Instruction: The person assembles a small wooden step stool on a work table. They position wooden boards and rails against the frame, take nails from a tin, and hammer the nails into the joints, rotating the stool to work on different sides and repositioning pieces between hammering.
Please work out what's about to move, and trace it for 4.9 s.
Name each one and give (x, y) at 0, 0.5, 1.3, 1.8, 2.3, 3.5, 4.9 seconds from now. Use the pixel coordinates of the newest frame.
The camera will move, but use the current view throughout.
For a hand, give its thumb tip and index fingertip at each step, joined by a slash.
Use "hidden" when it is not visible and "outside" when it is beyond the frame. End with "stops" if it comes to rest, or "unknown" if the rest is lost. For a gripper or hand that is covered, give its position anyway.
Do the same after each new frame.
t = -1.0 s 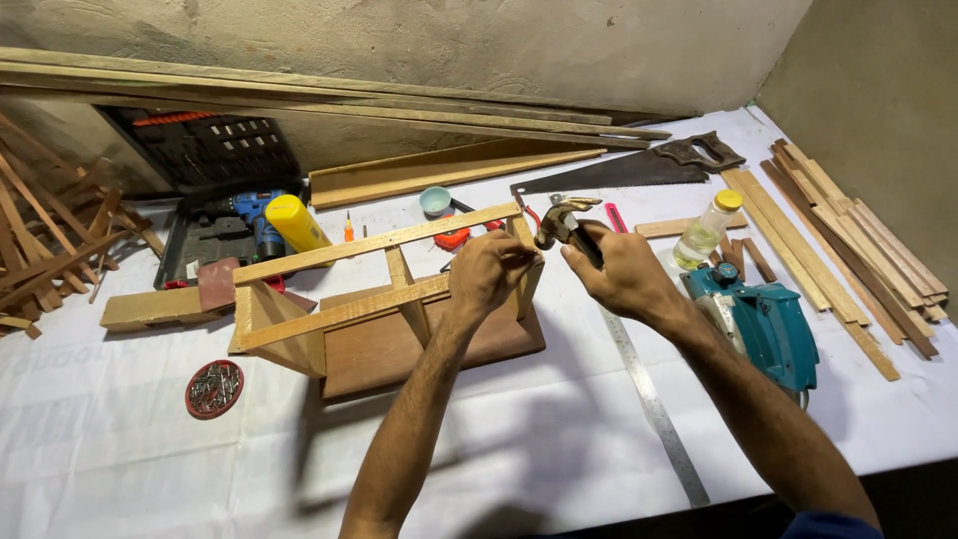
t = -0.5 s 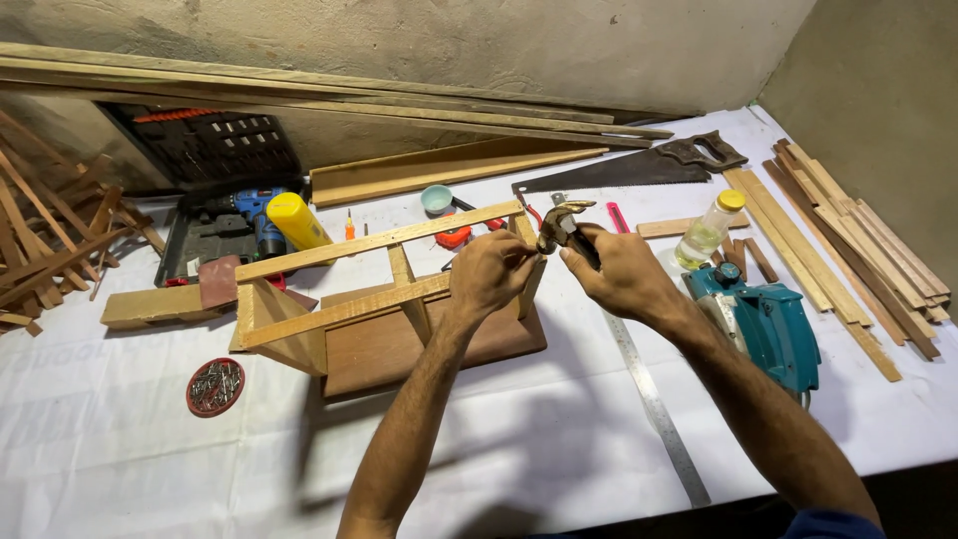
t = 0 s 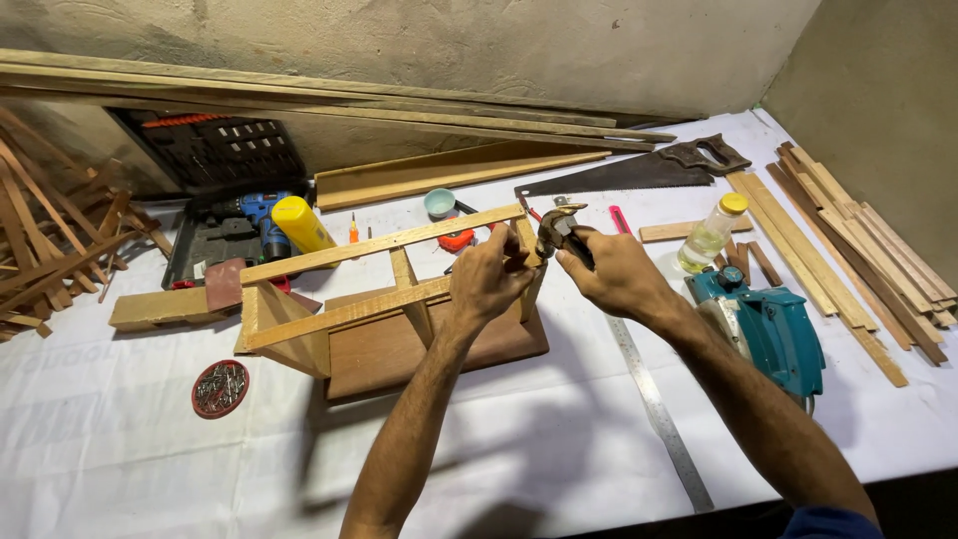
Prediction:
claw hammer with black handle: (567, 235) (575, 222) (562, 239) (558, 241) (562, 232) (482, 253) (189, 387)
left hand: (533, 265)/(515, 249) (538, 266)/(515, 250) (535, 271)/(514, 255) (534, 268)/(512, 251) (533, 270)/(512, 255) (436, 295)/(417, 272) (174, 406)/(169, 401)
right hand: (559, 255)/(570, 249) (568, 244)/(574, 240) (558, 260)/(565, 255) (557, 251)/(561, 238) (555, 256)/(558, 249) (479, 277)/(488, 248) (191, 412)/(204, 386)

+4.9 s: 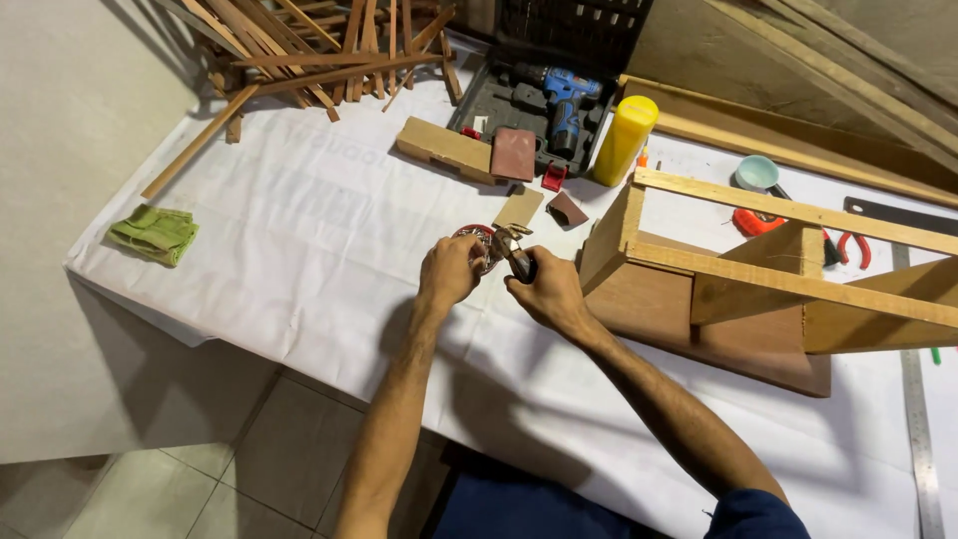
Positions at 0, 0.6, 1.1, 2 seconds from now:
claw hammer with black handle: (513, 253) (512, 239) (512, 235) (526, 231)
left hand: (484, 261)/(481, 254) (493, 256)/(489, 250) (496, 253)/(496, 247) (503, 235)/(499, 232)
right hand: (510, 279)/(522, 259) (513, 253)/(523, 235) (513, 251)/(521, 232) (513, 244)/(529, 234)

